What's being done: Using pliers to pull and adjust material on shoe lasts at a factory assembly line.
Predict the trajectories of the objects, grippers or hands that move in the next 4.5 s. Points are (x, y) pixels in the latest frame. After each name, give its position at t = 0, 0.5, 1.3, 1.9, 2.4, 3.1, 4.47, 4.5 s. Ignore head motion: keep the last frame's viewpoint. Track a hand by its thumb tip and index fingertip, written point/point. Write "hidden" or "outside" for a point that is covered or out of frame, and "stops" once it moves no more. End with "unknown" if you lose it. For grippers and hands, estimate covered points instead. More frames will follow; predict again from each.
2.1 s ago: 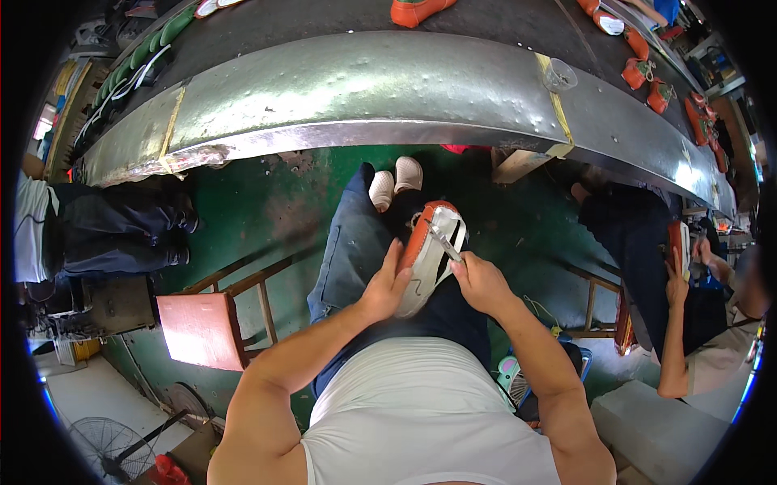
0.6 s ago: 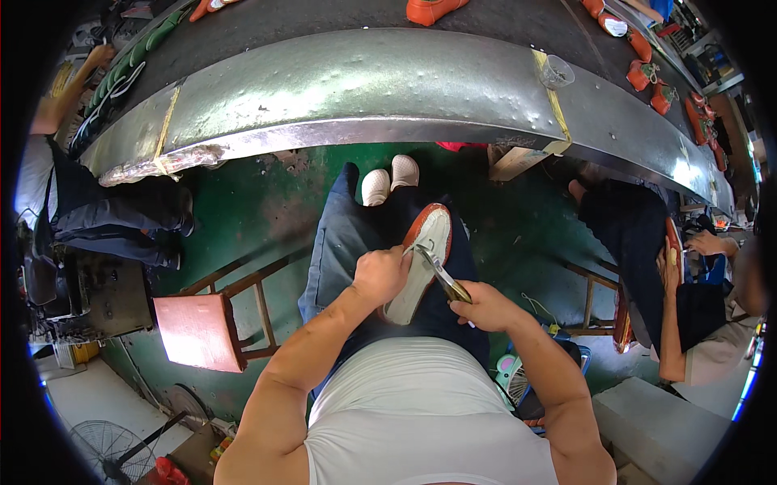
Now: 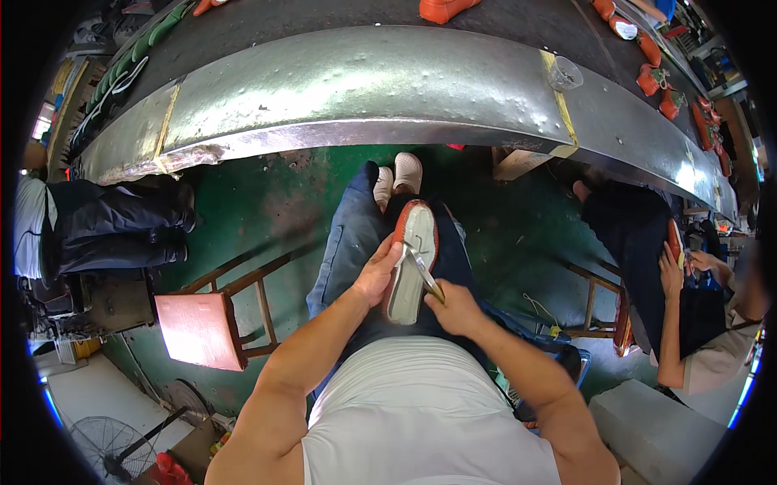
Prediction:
metal lasting pliers: (426, 275) (476, 268) (439, 297) (440, 303) (445, 323) (471, 286) (443, 300) (443, 300)
orange shoe on green last: (410, 262) (420, 265) (417, 265) (416, 266) (429, 263) (406, 263) (414, 27) (418, 13)
left hand: (398, 241)/(406, 232) (432, 249)/(420, 232) (430, 252)/(421, 243) (427, 253)/(416, 241) (428, 278)/(401, 237) (397, 290)/(389, 247) (375, 21)/(419, 28) outside/(423, 8)
right hand: (427, 298)/(434, 293) (474, 281)/(467, 285) (454, 317)/(454, 296) (453, 319)/(456, 309) (466, 337)/(468, 331) (469, 301)/(467, 313) (489, 105)/(506, 81) (489, 105)/(505, 80)

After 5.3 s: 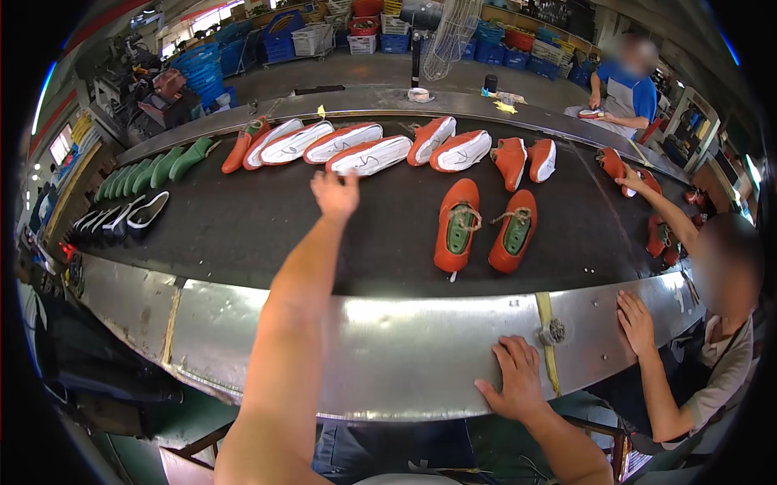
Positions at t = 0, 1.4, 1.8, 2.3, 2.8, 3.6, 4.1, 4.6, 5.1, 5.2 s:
metal lasting pliers: (437, 469) (437, 469) (438, 476) (433, 435) (414, 424) (437, 455) (440, 454) (456, 441) (464, 451) (456, 470)
orange shoe on green last: (369, 156) (285, 374) (298, 363) outside outside outside outside (410, 481) (417, 479) (417, 477)
orange shoe on green last: (342, 141) (241, 320) (247, 316) stops
left hand: (356, 171)/(338, 170) (276, 406)/(245, 366) (335, 337)/(323, 307) (407, 476)/(408, 444) (417, 481)/(415, 457) (410, 469)/(414, 446) (415, 463)/(417, 442) (403, 473)/(413, 439) outside/(401, 461) outside/(394, 463)
right hand: (481, 385)/(498, 350) outside/(457, 478) outside outside/(431, 470) (435, 479)/(431, 466) outside outside outside/(449, 482) outside outside

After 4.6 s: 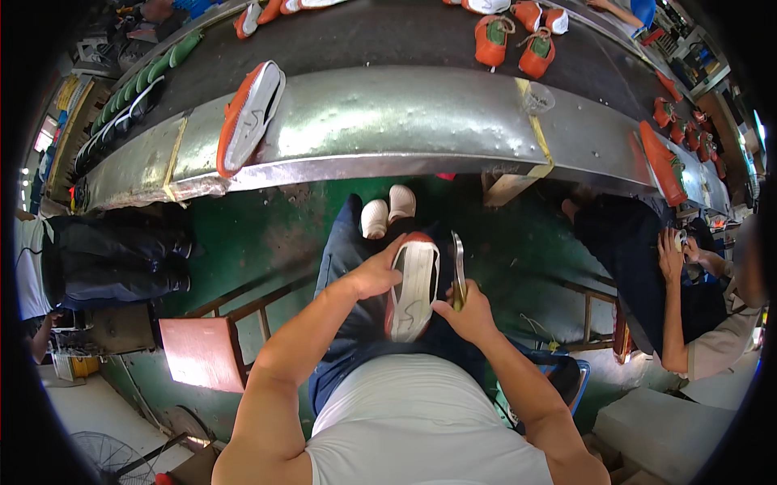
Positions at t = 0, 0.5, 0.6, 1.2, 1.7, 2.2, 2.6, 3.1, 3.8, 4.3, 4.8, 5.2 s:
metal lasting pliers: (459, 272) (465, 284) (457, 307) (428, 304) (434, 277) (447, 257) (435, 274) (453, 263) (474, 271) (461, 297) (433, 295) (429, 300)
orange shoe on green last: (412, 287) (419, 284) (419, 285) (416, 280) (417, 278) (419, 277) (419, 281) (416, 280) (412, 261) (409, 285) stops
left hand: (404, 276)/(413, 236) (407, 313)/(401, 268) (409, 319)/(394, 273) (392, 282)/(391, 272) (405, 289)/(398, 265) (414, 294)/(420, 263) (409, 306)/(409, 274) (409, 328)/(393, 276) (387, 305)/(373, 256) (403, 289)/(403, 269) (391, 284)/(398, 275) (403, 282)/(397, 261)
right hand: (437, 299)/(454, 291) (460, 309)/(465, 302) (463, 323)/(466, 312) (442, 322)/(446, 308) (450, 296)/(455, 284) (444, 278)/(451, 269) (444, 295)/(452, 294) (461, 280)/(455, 288) (473, 274)/(464, 281) (464, 321)/(462, 311) (449, 316)/(455, 309) (434, 321)/(430, 319)

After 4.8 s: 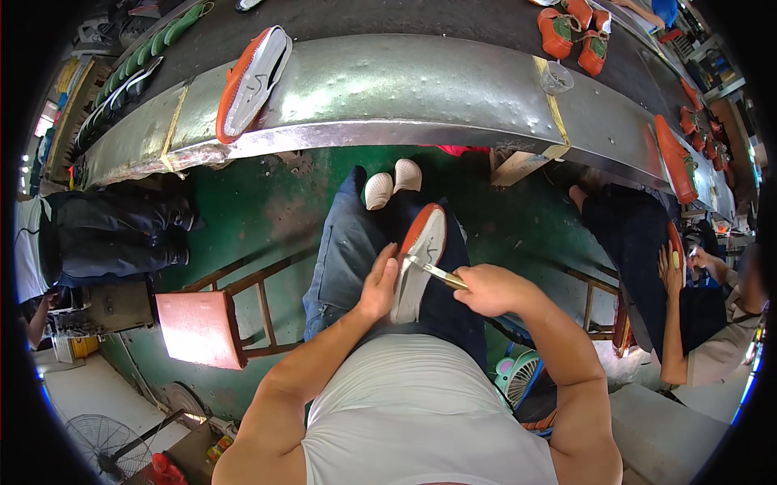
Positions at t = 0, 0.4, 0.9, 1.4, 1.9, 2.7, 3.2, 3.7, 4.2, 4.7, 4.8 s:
metal lasting pliers: (439, 274) (434, 279) (459, 247) (434, 266) (427, 306) (441, 288) (455, 276) (462, 273) (457, 274) (430, 220) (413, 226)
orange shoe on green last: (418, 263) (416, 261) (418, 262) (416, 264) (415, 265) (415, 264) (386, 20) outside outside stops
orange shoe on green last: (253, 84) (253, 84) (253, 84) (253, 84) (253, 84) (253, 84) (253, 84) (253, 84) (322, 198) (404, 262) (406, 265)
left hand: (396, 260)/(403, 250) (408, 258)/(402, 236) (415, 264)/(416, 236) (416, 264)/(404, 239) (418, 264)/(415, 248) (408, 295)/(396, 254) (378, 19)/(376, 10) (339, 19)/(337, 2) (323, 143)/(331, 114) (404, 242)/(408, 207) (409, 243)/(414, 210)
right hand: (454, 296)/(460, 290) (439, 301)/(433, 299) (461, 271)/(456, 277) (444, 283)/(453, 284) (447, 324)/(446, 298) (452, 305)/(453, 306) (466, 288)/(453, 299) (471, 286)/(455, 294) (457, 292)/(453, 296) (427, 251)/(437, 225) (433, 240)/(434, 214)

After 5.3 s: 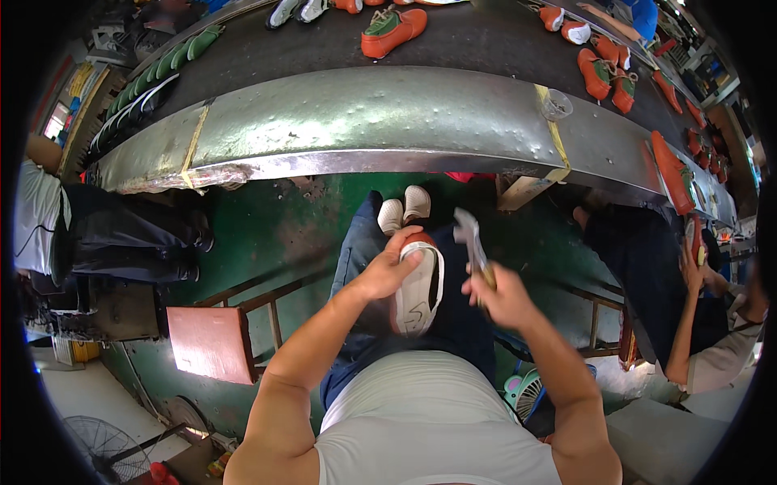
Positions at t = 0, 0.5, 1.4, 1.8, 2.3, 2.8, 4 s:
metal lasting pliers: (477, 255) (434, 276) (452, 261) (464, 275) (447, 286) (442, 298) (448, 286)
left hand: (423, 254)/(423, 230) (407, 251)/(409, 229) (391, 284)/(396, 241) (408, 308)/(405, 266) (420, 318)/(403, 276) (401, 274)/(402, 269) (422, 317)/(401, 275)
right hand: (471, 276)/(468, 276) (435, 300)/(433, 295) (429, 296)/(447, 279) (456, 297)/(457, 293) (468, 300)/(465, 278) (458, 316)/(457, 296) (455, 299)/(458, 312)

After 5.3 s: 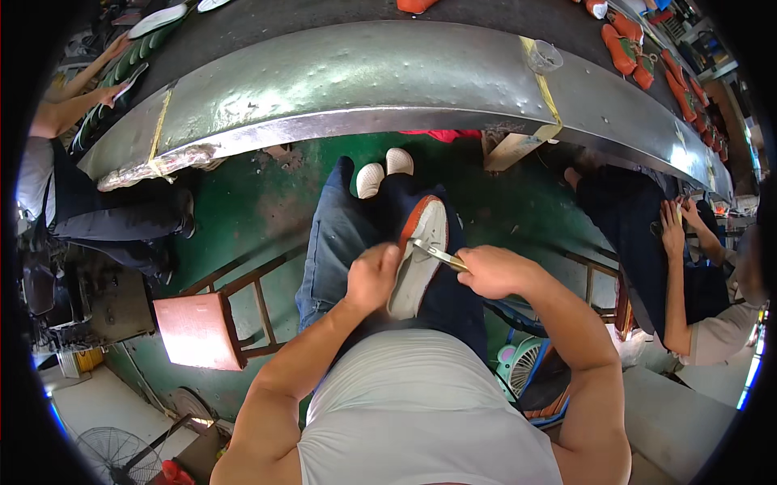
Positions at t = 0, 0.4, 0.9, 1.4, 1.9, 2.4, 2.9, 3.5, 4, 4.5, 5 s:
metal lasting pliers: (442, 256) (437, 265) (473, 257) (463, 258) (442, 301) (443, 272) (453, 275) (450, 290) (440, 296) stops
orange shoe on green last: (416, 257) (413, 257) (416, 259) (414, 261) (416, 260) (425, 258) (422, 247) (394, 151) (394, 150) (419, 19) outside
left hand: (405, 258)/(402, 255) (411, 245)/(406, 230) (428, 247)/(416, 234) (427, 255)/(413, 238) (427, 258)/(414, 240) (420, 281)/(396, 237) (431, 286)/(392, 239) (351, 144)/(409, 146) (357, 145)/(396, 139) outside/(425, 8) outside
right hand: (457, 281)/(460, 280) (440, 289)/(441, 289) (471, 277)/(466, 281) (465, 279)/(471, 285) (457, 320)/(458, 307) (448, 293)/(455, 294) (456, 295)/(457, 302) (456, 305)/(466, 303) (432, 182)/(434, 140) (485, 101)/(497, 77) (474, 108)/(488, 82)

